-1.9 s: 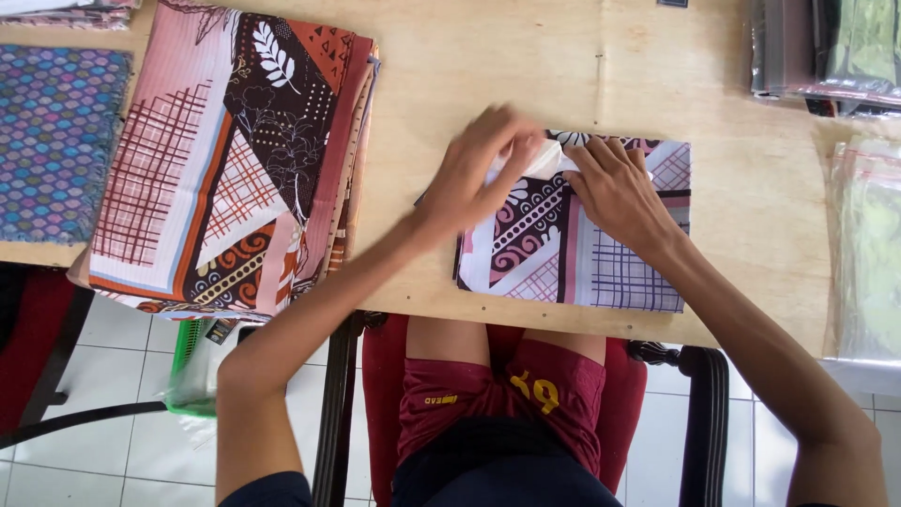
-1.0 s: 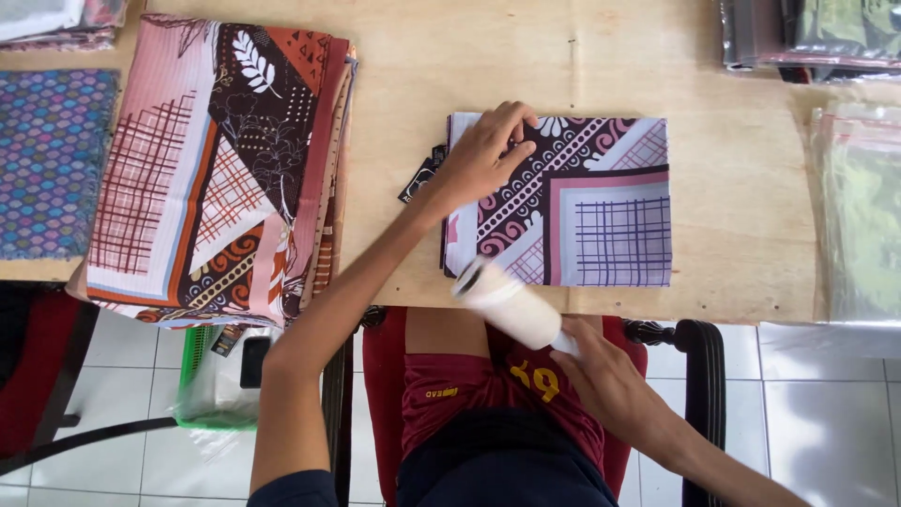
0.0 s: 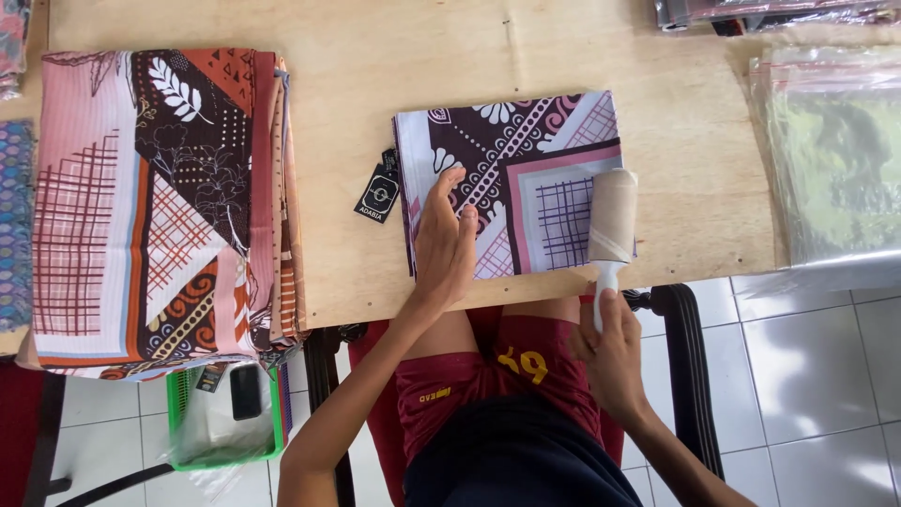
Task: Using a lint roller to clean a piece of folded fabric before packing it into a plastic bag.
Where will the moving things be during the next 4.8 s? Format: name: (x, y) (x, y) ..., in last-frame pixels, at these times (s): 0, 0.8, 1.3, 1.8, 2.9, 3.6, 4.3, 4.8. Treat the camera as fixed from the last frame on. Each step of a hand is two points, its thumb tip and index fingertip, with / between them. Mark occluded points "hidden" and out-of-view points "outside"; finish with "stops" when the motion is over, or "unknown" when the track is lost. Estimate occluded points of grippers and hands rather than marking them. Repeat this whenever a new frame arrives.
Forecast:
lint roller with white handle: (611, 239) (541, 256) (710, 236) (609, 182) (571, 106) (604, 133) (559, 151) (550, 96)
left hand: (466, 210)/(458, 170) (473, 210)/(467, 173) (494, 218)/(477, 176) (633, 308)/(671, 270) (619, 322)/(668, 273) (616, 329)/(671, 266) (620, 330)/(671, 266) (619, 326)/(668, 275)
right hand: (609, 292)/(585, 304) (549, 320)/(533, 313) (700, 293)/(685, 282) (651, 192)/(637, 169) (609, 110)/(598, 88) (643, 143)/(637, 119) (596, 162)/(585, 127) (586, 99)/(574, 77)

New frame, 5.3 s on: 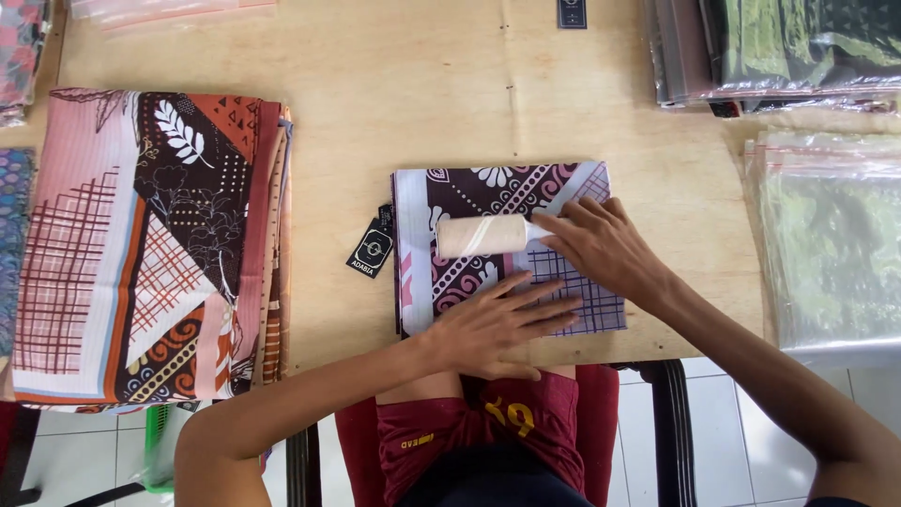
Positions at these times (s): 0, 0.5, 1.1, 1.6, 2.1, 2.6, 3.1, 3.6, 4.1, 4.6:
lint roller with white handle: (505, 234) (499, 170) (440, 176) (466, 199) (459, 288) (527, 357) (482, 335) (567, 323) (559, 296) (524, 323)
left hand: (542, 384)/(579, 322) (538, 392)/(577, 340) (488, 378)/(519, 322) (459, 204)/(466, 197) (448, 201)/(461, 187) (439, 240)/(448, 226) (453, 286)/(451, 253) (467, 290)/(460, 249) stops
right hand: (544, 237)/(533, 216) (533, 188)/(522, 167) (475, 180)/(466, 155) (495, 207)/(490, 185) (507, 295)/(482, 274) (535, 420)/(527, 415) (498, 382)/(473, 391) (564, 384)/(545, 390) (566, 364)/(568, 341) (534, 396)/(515, 388)

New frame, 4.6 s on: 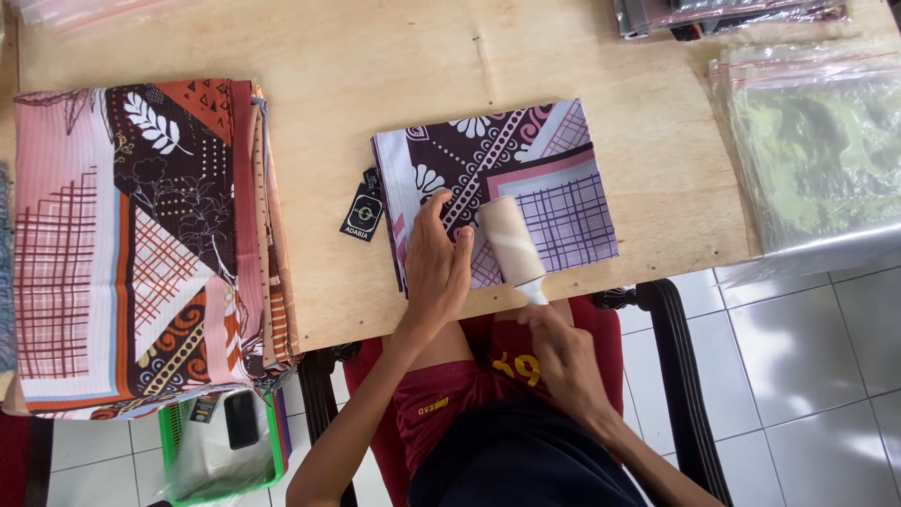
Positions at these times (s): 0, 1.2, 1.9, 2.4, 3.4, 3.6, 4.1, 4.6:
lint roller with white handle: (520, 262) (587, 251) (609, 208) (575, 133) (593, 139) (589, 164) (611, 285) (598, 207)
left hand: (465, 228)/(448, 194) (472, 232)/(455, 197) (606, 319)/(612, 297) (630, 328)/(657, 273) (635, 55)/(630, 84) (608, 126)/(601, 134) (586, 143)/(600, 124) (640, 315)/(682, 272)
right hand: (538, 329)/(519, 325) (599, 330)/(574, 327) (653, 239)/(650, 210) (609, 137)/(606, 123) (630, 150)/(627, 130) (628, 172)/(619, 150) (652, 287)/(635, 267) (637, 209)/(629, 191)

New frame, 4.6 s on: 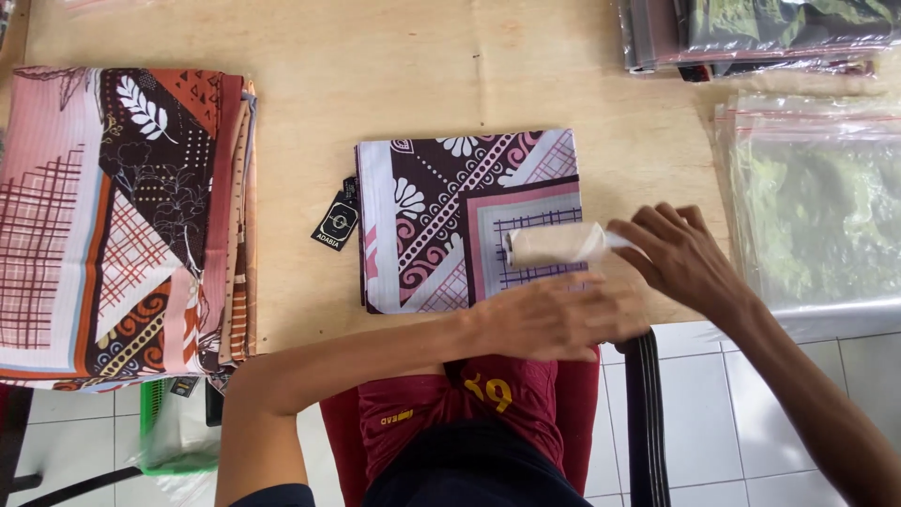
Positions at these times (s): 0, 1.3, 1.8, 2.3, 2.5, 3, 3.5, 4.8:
lint roller with white handle: (577, 244) (425, 147) (429, 173) (430, 279) (432, 343) (440, 304) (565, 293) (647, 147)
left hand: (600, 364)/(646, 328) (467, 354)/(496, 289) (411, 246)/(422, 221) (420, 181)/(432, 161) (424, 179)/(428, 160) (404, 240)/(411, 209) (434, 253)/(428, 214) (559, 269)/(583, 265)
right hand: (617, 251)/(610, 232) (462, 153)/(447, 135) (469, 182)/(454, 161) (486, 286)/(449, 266) (497, 340)/(455, 327) (439, 354)/(422, 358) (563, 344)/(541, 354) (637, 212)/(676, 173)

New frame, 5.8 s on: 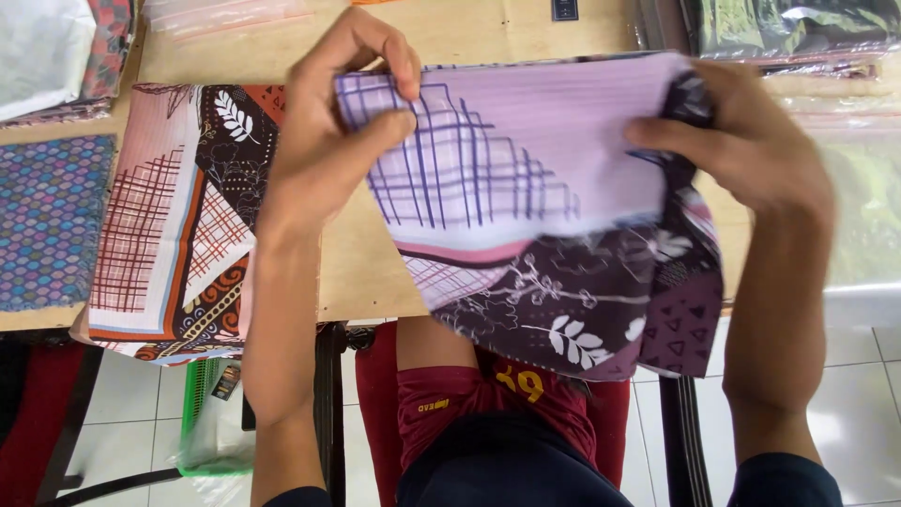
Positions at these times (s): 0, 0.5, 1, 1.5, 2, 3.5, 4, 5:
folded purple patterned fabric with tag: (542, 218) (494, 222) (481, 219) (474, 219) (471, 219) (491, 243) (489, 242) (478, 77)
left hand: (403, 117)/(400, 84) (511, 225)/(515, 197) (596, 327)/(615, 268) (554, 306)/(539, 285) (548, 301)/(561, 301) (379, 188)/(388, 170) (396, 190)/(394, 186) (394, 20)/(388, 13)
right hand: (626, 137)/(604, 101) (549, 151)/(555, 121) (529, 136)/(534, 144) (539, 139)/(532, 112) (527, 142)/(520, 128) (566, 163)/(565, 162) (553, 164)/(548, 154) outside

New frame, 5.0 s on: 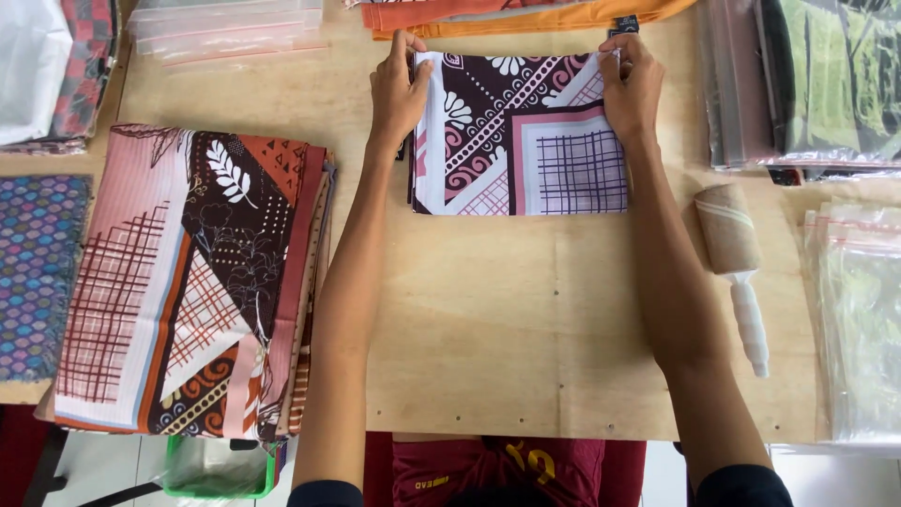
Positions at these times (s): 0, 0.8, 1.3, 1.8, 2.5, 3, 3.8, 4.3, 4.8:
clear zip plastic bag: hidden hidden hidden hidden outside outside (706, 153) (500, 291) (475, 306)
left hand: (425, 60)/(419, 53) (510, 109)/(497, 66) (510, 114)/(510, 82) (787, 283)/(828, 237) (900, 261)/outside outside (573, 263)/(642, 259) (462, 403)/(460, 384) (500, 194)/(495, 151)
right hand: (608, 51)/(599, 50) (509, 115)/(512, 73) (506, 136)/(517, 97) (859, 270)/(888, 239) outside outside (652, 267)/(584, 279) (513, 377)/(482, 371) (594, 143)/(634, 117)

